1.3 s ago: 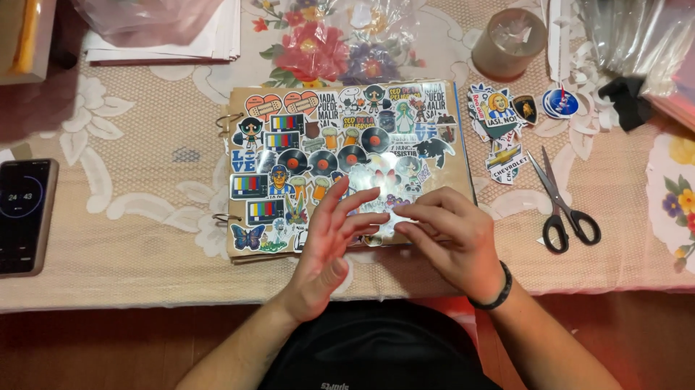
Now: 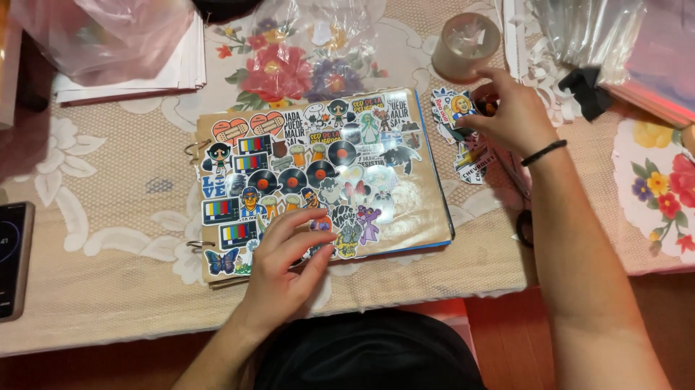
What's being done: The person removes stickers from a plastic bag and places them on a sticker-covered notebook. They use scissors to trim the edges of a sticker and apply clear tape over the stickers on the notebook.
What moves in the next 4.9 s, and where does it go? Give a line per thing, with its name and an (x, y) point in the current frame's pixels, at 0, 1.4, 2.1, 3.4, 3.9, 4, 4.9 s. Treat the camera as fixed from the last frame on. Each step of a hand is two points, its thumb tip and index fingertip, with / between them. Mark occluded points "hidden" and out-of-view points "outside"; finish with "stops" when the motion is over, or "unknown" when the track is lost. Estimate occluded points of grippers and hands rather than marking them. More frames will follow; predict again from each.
Adidas logo sticker: hidden (459, 97) (369, 109) (432, 101) (371, 168) (374, 171) (437, 181)
green Brazil flag sticker: hidden (456, 124) hidden (459, 113) (456, 108) (468, 96) (501, 93)
blonde woman cartoon sticker: (460, 109) (500, 98) hidden hidden hidden hidden hidden
left hand: (330, 247)/(334, 236) (451, 91)/(443, 80) (369, 107)/(361, 103) (420, 104)/(429, 55) (362, 166)/(370, 137) (367, 168)/(376, 132) (427, 180)/(438, 153)
right hand: (459, 125)/(475, 75) (502, 81)/(526, 60) (437, 122)/(446, 68) (450, 145)/(467, 69) (460, 132)/(473, 68) (472, 116)/(492, 56) (448, 125)/(446, 88)

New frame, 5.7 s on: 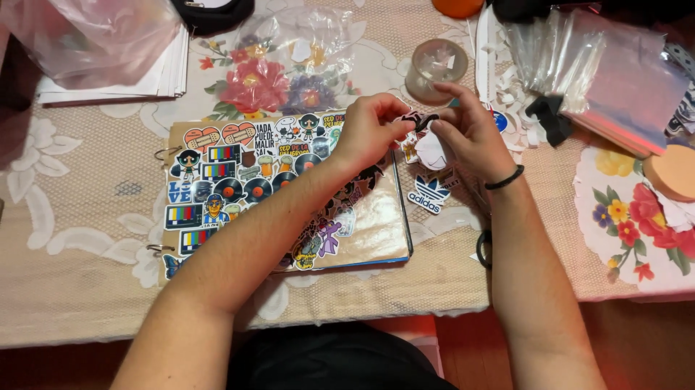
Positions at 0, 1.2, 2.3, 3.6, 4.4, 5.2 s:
black figure sticker: (421, 120) hidden hidden (374, 204) (370, 206) (365, 202)
left hand: (413, 126)/(409, 113) (342, 246)/(355, 242) (310, 272)/(316, 256) (363, 233)/(358, 206) (363, 236)/(354, 204) (362, 235)/(361, 210)
right hand: (435, 123)/(435, 81) (373, 252)/(381, 227) (360, 257)/(340, 254) (374, 189)/(373, 180) (372, 187)/(373, 182) (381, 193)/(376, 186)

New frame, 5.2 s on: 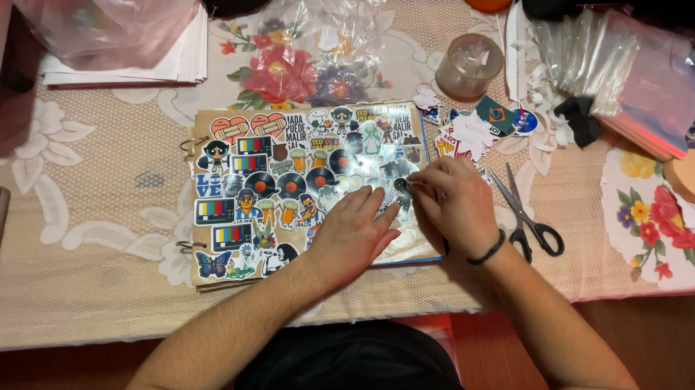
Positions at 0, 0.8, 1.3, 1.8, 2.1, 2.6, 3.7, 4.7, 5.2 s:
roll of clear packing tape: (469, 66) (469, 66) (469, 66) (469, 66) (469, 66) (469, 66) (469, 64) (228, 64) (174, 111)
crumpled wad of clear tape: (474, 57) (474, 57) (474, 57) (474, 57) (474, 57) (474, 57) (481, 55) (464, 64) (465, 38)
left hand: (398, 230)/(396, 205) (392, 240)/(402, 222) (380, 291)/(385, 269) (399, 330)/(415, 292) (399, 273)/(409, 244) (442, 75)/(439, 53) (435, 60)/(440, 62) (189, 86)/(194, 66) (146, 138)/(148, 122)
right hand: (417, 188)/(413, 181) (403, 245)/(395, 232) (385, 287)/(379, 277) (402, 286)/(398, 285) (442, 239)/(446, 244) (493, 100)/(496, 88) (484, 84)/(489, 75) (443, 83)/(459, 40) (457, 51)/(465, 27)

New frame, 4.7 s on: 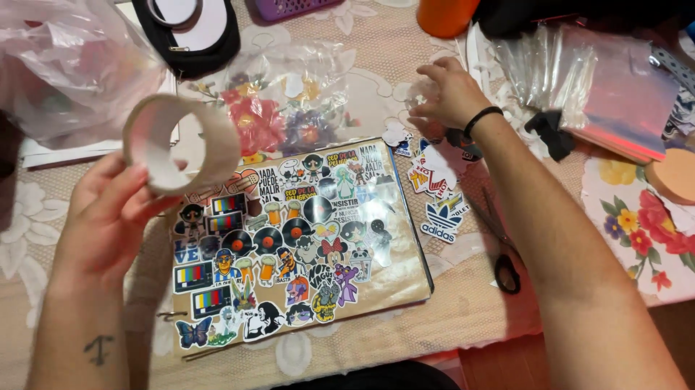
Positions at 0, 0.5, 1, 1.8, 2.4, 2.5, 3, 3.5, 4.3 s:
roll of clear packing tape: (181, 144) (138, 188) (138, 186) (130, 187) (139, 188) (141, 187) (124, 185) (158, 188) (237, 241)
clear plastic bag: (285, 97) (285, 97) (285, 97) (285, 97) (285, 97) (285, 97) (312, 88) (451, 79) (513, 83)
crumpled wad of clear tape: (425, 97) (426, 73) (387, 38) (393, 38) stops
left hand: (145, 171)/(153, 145) (115, 219)/(118, 199) (119, 217)/(120, 207) (110, 219)/(112, 204) (118, 219)/(119, 206) (119, 219)/(121, 208) (109, 218)/(112, 208) (133, 216)/(137, 203) (226, 232)/(210, 206)
right hand: (409, 115)/(419, 72) (419, 83)/(423, 58) (375, 56)/(386, 16) (424, 45)/(429, 42) (440, 78)/(436, 78) (401, 64)/(401, 63) (335, 51)/(337, 57) (513, 31)/(517, 35) (627, 86)/(611, 57)

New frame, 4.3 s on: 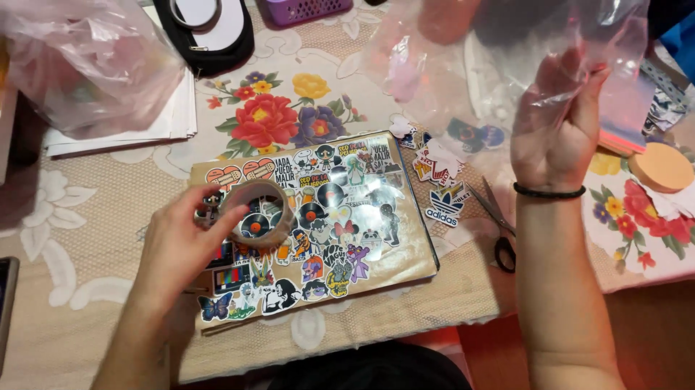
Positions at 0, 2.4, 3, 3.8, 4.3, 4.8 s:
roll of clear packing tape: (256, 214) (258, 213) (264, 221) (335, 239) (356, 211) (340, 229)
clear plastic bag: (505, 76) (307, 54) stops
left hand: (243, 209)/(227, 187) (234, 198)/(228, 174) (241, 206)/(245, 194) (299, 221)/(309, 218) (306, 245)/(318, 243) (339, 183)/(331, 194)
right hand: (604, 80)/(589, 54) outside/(592, 384) (274, 252)/(300, 178) (361, 203)/(341, 184) (381, 186)/(363, 181) (383, 208)/(368, 206)

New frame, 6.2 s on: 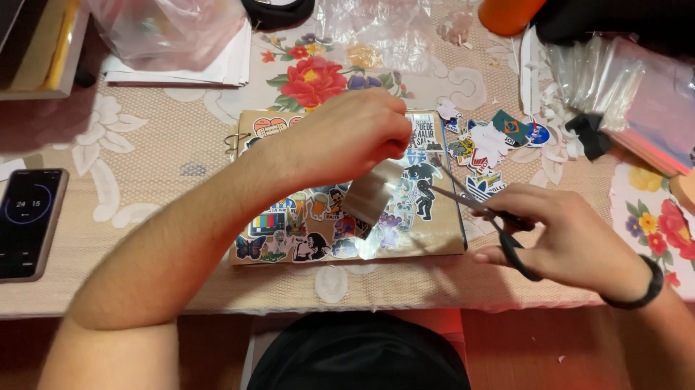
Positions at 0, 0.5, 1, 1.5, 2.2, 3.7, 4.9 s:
black-handled scissors: (489, 213) (445, 176) (440, 172) (433, 172) (429, 174) (436, 185) (434, 179)
left hand: (395, 149)/(389, 157) (397, 144)/(390, 148) (399, 147)/(395, 147) (288, 129)/(286, 129) (281, 165)/(276, 119) (398, 155)/(390, 150) (396, 143)/(389, 143)
right hand: (480, 261)/(482, 216) (439, 219)/(479, 190) (433, 214)/(472, 186) (442, 211)/(467, 185) (440, 210)/(459, 185) (436, 224)/(451, 197) (439, 212)/(453, 189)

